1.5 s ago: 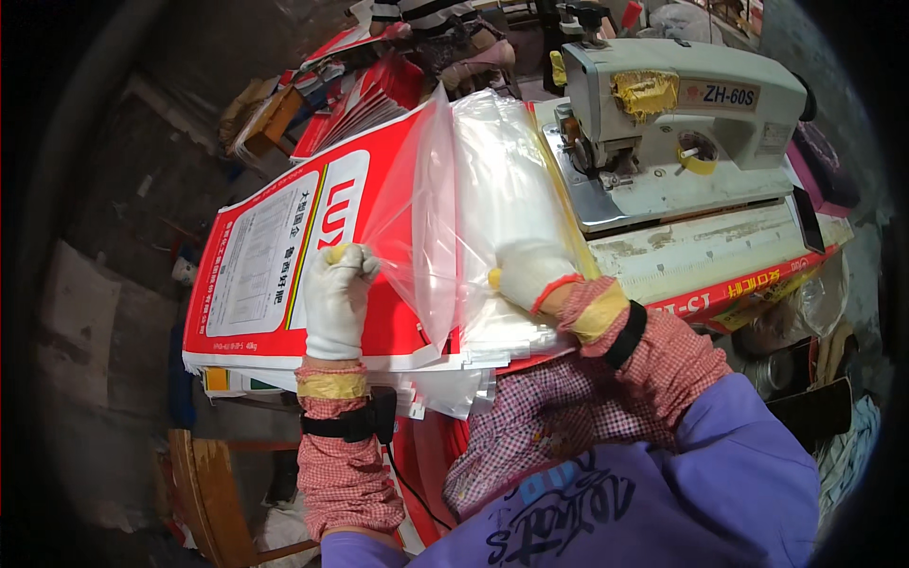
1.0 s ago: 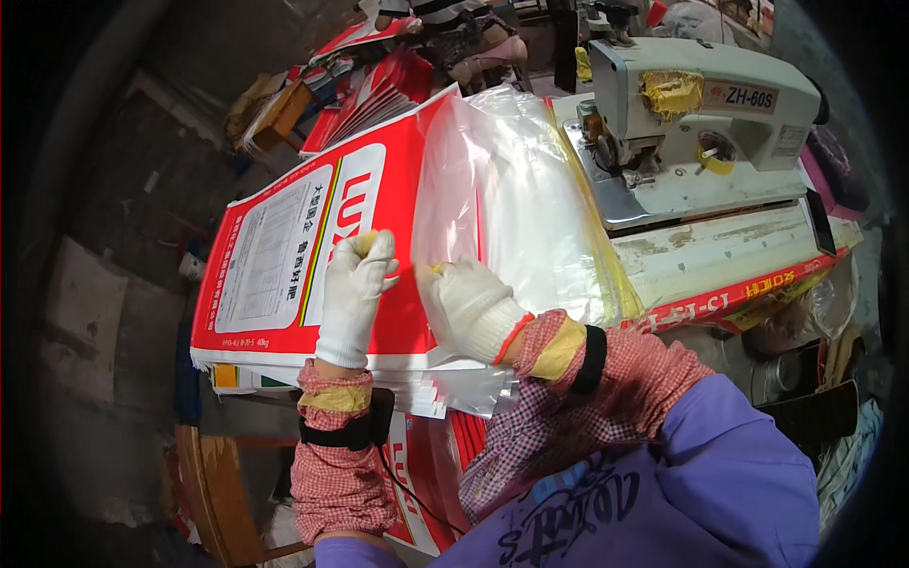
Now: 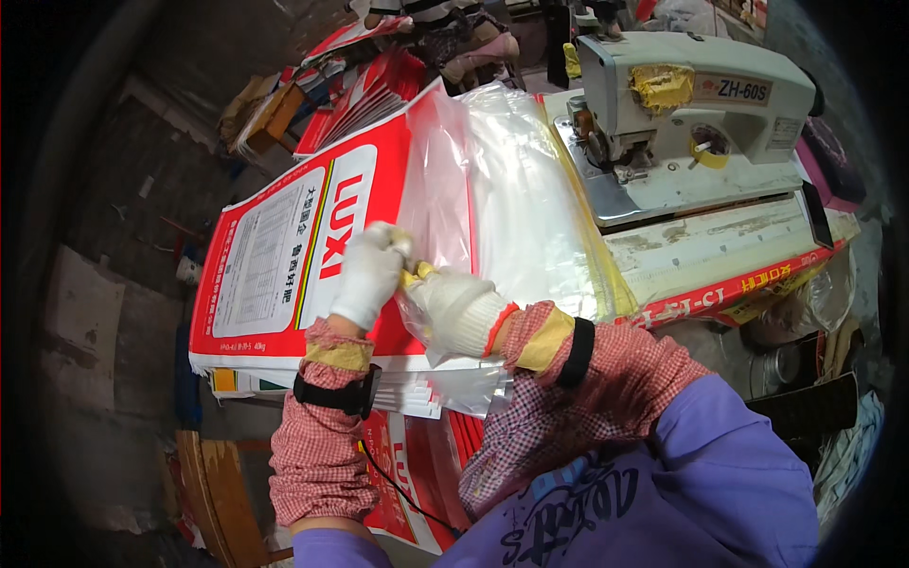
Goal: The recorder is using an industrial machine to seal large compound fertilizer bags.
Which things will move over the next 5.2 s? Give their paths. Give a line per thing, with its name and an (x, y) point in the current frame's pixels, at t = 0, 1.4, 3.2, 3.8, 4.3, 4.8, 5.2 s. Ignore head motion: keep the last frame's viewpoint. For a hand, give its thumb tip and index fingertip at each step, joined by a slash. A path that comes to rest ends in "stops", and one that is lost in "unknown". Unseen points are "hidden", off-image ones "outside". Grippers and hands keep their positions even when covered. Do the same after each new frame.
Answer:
red LUXI fertilizer bag with clear liner: (327, 239) (380, 263) (495, 238) (540, 325) (545, 303) (536, 239) (569, 259)
left hand: (408, 242)/(404, 244) (473, 136)/(479, 128) outside (547, 165)/(546, 164) (568, 165)/(575, 159) (533, 76)/(530, 70) (643, 203)/(659, 178)
right hand: (429, 328)/(420, 295) (388, 225)/(397, 206) (582, 287)/(575, 260) (674, 360)/(663, 352) (666, 398)/(671, 384) (633, 218)/(639, 186) (602, 198)/(603, 200)

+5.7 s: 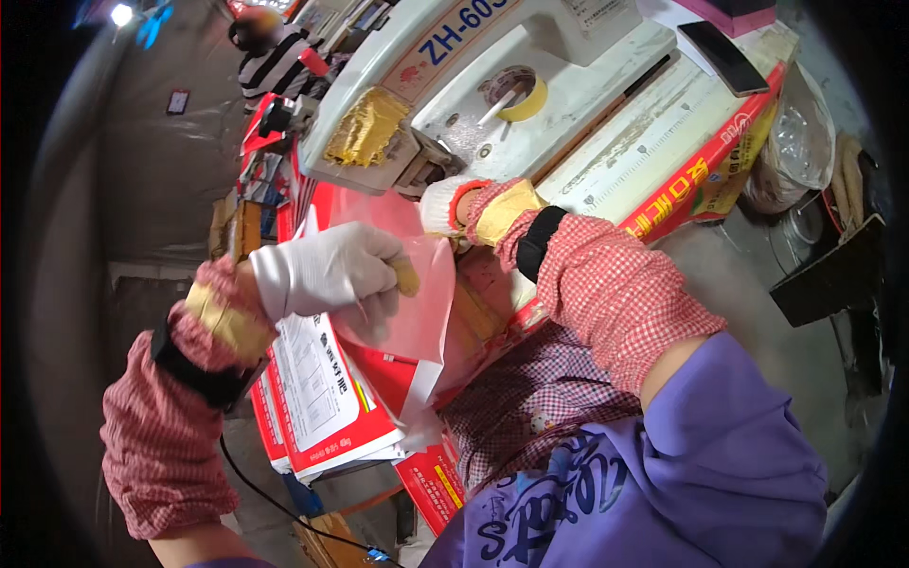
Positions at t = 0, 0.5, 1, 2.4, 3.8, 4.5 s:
red LUXI fertilizer bag with clear liner: (362, 319) (348, 326) (342, 329) (341, 265) (246, 291) (309, 436)
left hand: (417, 279)/(413, 299) (427, 502)/(422, 496) (461, 477)/(461, 464) (457, 381)/(453, 371) (230, 367)/(226, 360) (337, 504)/(351, 491)
right hand: (448, 224)/(446, 219) (438, 265)/(439, 258) (451, 266)/(455, 257) (404, 260)/(417, 257) (373, 264)/(365, 252) (358, 345)/(356, 364)

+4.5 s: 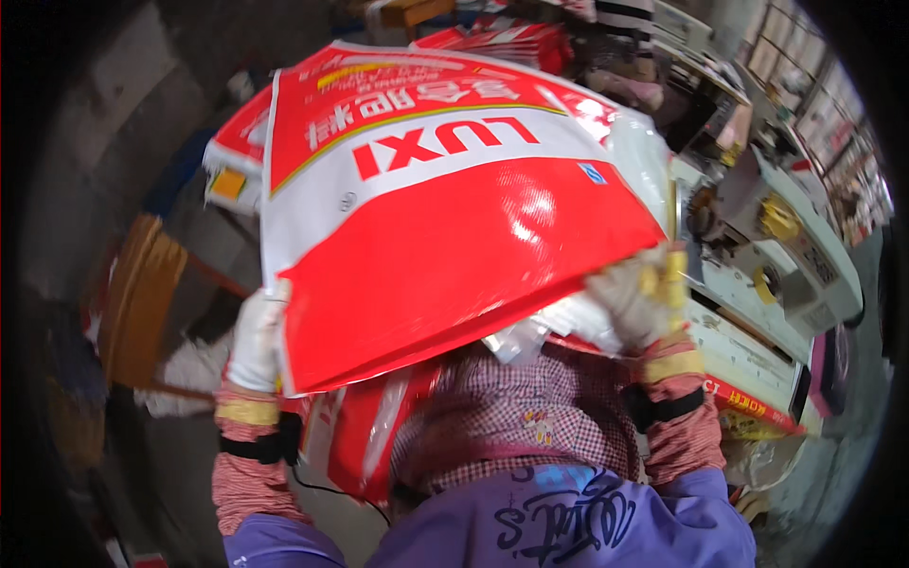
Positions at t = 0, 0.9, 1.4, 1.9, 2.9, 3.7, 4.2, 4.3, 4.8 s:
red LUXI fertilizer bag with clear liner: (440, 199) (305, 373) (327, 370) (333, 373) (454, 367) stops
red LUXI fertilizer bag with clear liner: (244, 135) (244, 135) (244, 135) (244, 135) (503, 143) (483, 124) (464, 163) (470, 159) (443, 199)
left hand: (287, 285)/(315, 289) (358, 495)/(359, 506) (355, 487)/(356, 491) (316, 427)/(304, 429) (557, 226)/(556, 223) (552, 154)/(542, 153) (437, 403)/(440, 400) (477, 338)/(480, 335) (605, 139)/(607, 135)
right hand: (651, 247)/(610, 242) (421, 325)/(423, 321) (431, 326)/(433, 326) (431, 363)/(431, 362) (606, 225)/(602, 221) (462, 310)/(468, 310) (593, 163)/(593, 156) (598, 155)/(597, 146) (534, 176)/(524, 166)

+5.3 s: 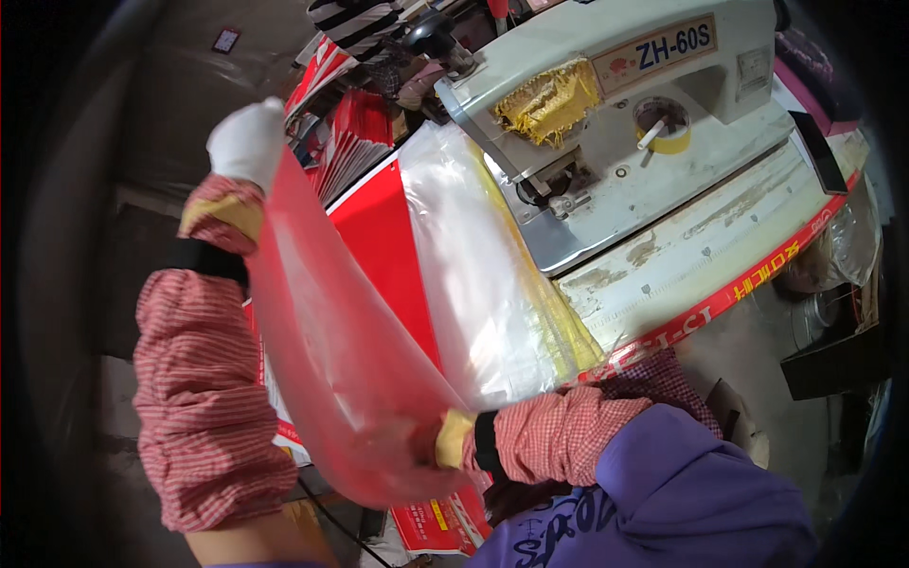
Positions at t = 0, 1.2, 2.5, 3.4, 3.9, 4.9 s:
red LUXI fertilizer bag with clear liner: (341, 348) (382, 353) (476, 376) (422, 330) (419, 294) (400, 287)
left hand: (276, 121)/(272, 121) (303, 82)/(296, 76) (488, 163)/(485, 152) (604, 368)/(565, 350) (562, 525)/(561, 518) (573, 509)/(568, 501)
right hand: (386, 455)/(368, 448) (476, 368)/(482, 343) (637, 390)/(638, 384) (553, 240)/(551, 236) (546, 294)/(546, 281) (567, 246)/(576, 250)

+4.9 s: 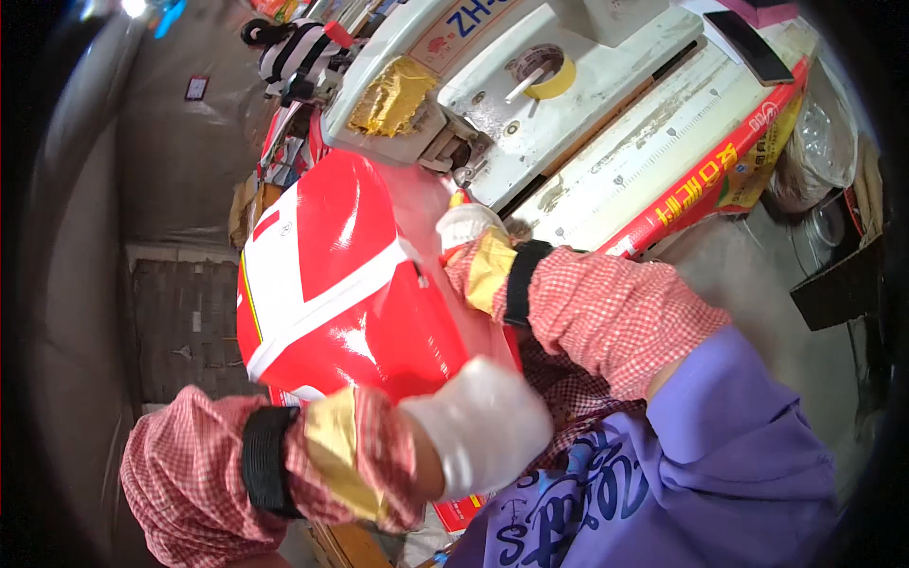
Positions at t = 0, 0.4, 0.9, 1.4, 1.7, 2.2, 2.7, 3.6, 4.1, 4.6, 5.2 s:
red LUXI fertilizer bag with clear liner: (362, 277) (368, 252) (338, 222) (327, 235) (301, 223) (214, 331) (308, 405) (443, 505) (478, 474) (478, 473) (470, 478)
left hand: (482, 449)/(479, 442) (347, 355)/(322, 332) (450, 337)/(460, 318) (490, 344)/(484, 337) (430, 214)/(426, 215) (223, 384)/(207, 372) (367, 449)/(377, 437) (547, 535)/(552, 531) (557, 526)/(559, 523) (562, 521)/(565, 519) (508, 511)/(490, 518)
right hand: (496, 209)/(504, 212) (437, 271)/(444, 253) (446, 245)/(443, 238) (475, 226)/(477, 209) (450, 226)/(443, 207) (375, 326)/(388, 319) (421, 442)/(428, 449) (466, 398)/(481, 387) (473, 399)/(467, 386) (473, 403)/(470, 393) (466, 453)/(469, 451)

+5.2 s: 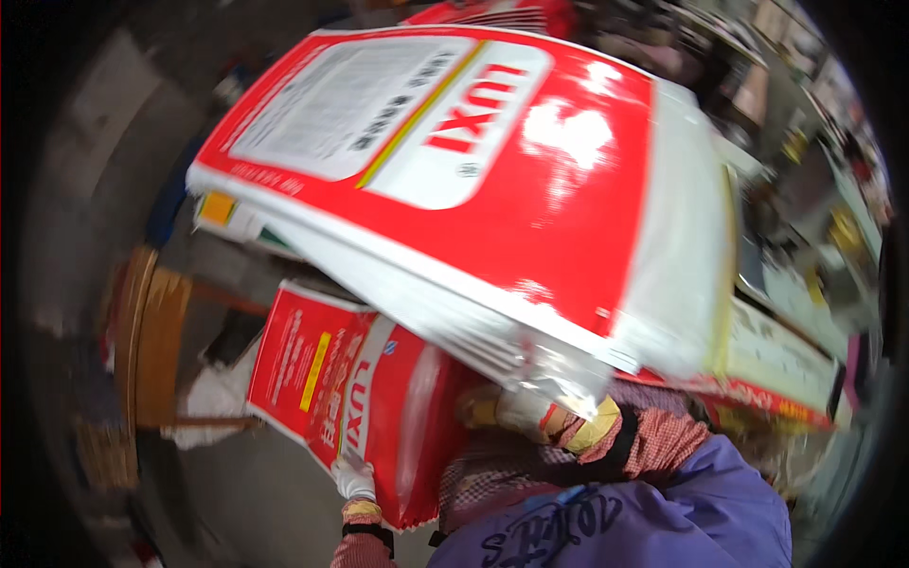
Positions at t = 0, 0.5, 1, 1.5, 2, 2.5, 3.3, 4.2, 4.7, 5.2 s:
red LUXI fertilizer bag with clear liner: (355, 398) (380, 452) (380, 452) (380, 452) (380, 452) (380, 452) (380, 452) (380, 452) hidden hidden
red LUXI fertilizer bag with clear liner: (454, 149) (454, 149) (461, 124) (448, 117) (422, 160) (435, 191) (436, 144) (495, 162) (543, 308) (545, 313)
left hand: (370, 465)/(341, 456) (631, 298)/(627, 274) (631, 239)/(624, 247) (639, 167)/(628, 170) (560, 438)/(570, 431) (730, 156)/(768, 132) outside (782, 28)/(762, 15) (740, 178)/(743, 172) (732, 221)/(734, 220)
right hand: (475, 418)/(464, 411) (605, 443)/(589, 442) (669, 228)/(661, 221) (654, 241)/(651, 240) (587, 235)/(572, 234) (658, 182)/(644, 143) (526, 411)/(514, 394) (716, 322)/(697, 310) (752, 422)/(741, 401) (712, 455)/(710, 440)

